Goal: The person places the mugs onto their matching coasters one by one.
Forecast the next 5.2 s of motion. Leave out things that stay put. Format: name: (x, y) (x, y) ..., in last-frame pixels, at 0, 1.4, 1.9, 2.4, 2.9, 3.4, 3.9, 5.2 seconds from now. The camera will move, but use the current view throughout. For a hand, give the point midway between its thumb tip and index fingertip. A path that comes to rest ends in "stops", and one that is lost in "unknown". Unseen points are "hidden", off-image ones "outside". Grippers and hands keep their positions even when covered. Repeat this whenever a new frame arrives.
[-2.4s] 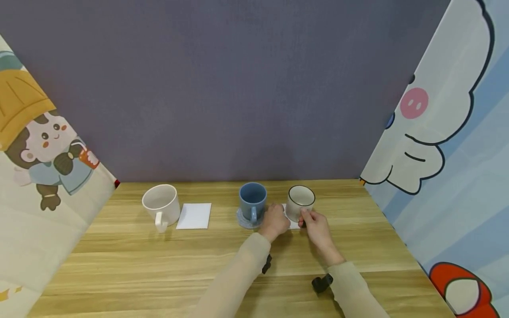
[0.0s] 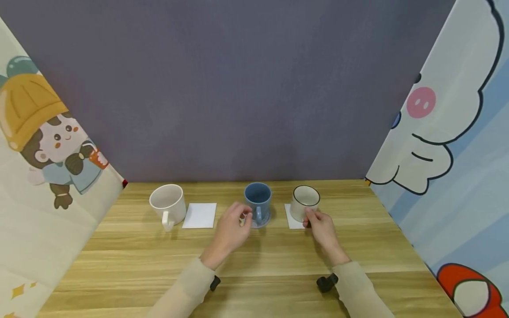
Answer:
left hand: (253, 215) (201, 210) (182, 208) (165, 213) (162, 216) (170, 218) (166, 218) (164, 220)
right hand: (309, 216) (310, 216) (310, 216) (310, 216) (311, 216) (311, 215) (312, 217) (301, 205)

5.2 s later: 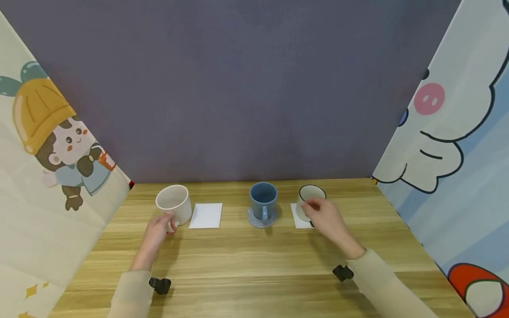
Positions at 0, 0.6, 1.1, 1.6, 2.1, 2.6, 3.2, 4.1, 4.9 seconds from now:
right hand: (305, 205) (292, 197) (283, 191) (267, 189) (259, 188) (250, 188) (240, 188) (230, 190) (220, 193)

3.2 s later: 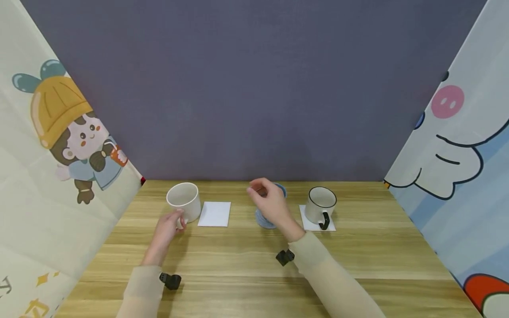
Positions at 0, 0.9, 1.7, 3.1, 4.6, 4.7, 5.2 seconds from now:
right hand: (250, 188) (239, 189) (229, 192) (227, 208) (227, 218) stops

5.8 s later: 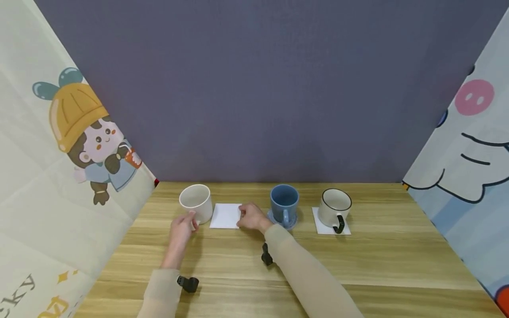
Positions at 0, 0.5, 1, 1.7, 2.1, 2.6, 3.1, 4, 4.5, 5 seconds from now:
large plain white mug: (196, 204) (196, 202) (199, 200) (208, 201) (212, 201) (217, 202) (221, 203) stops
left hand: (195, 218) (195, 216) (197, 215) (205, 213) (211, 215) (215, 216) (219, 218) (222, 219) stops

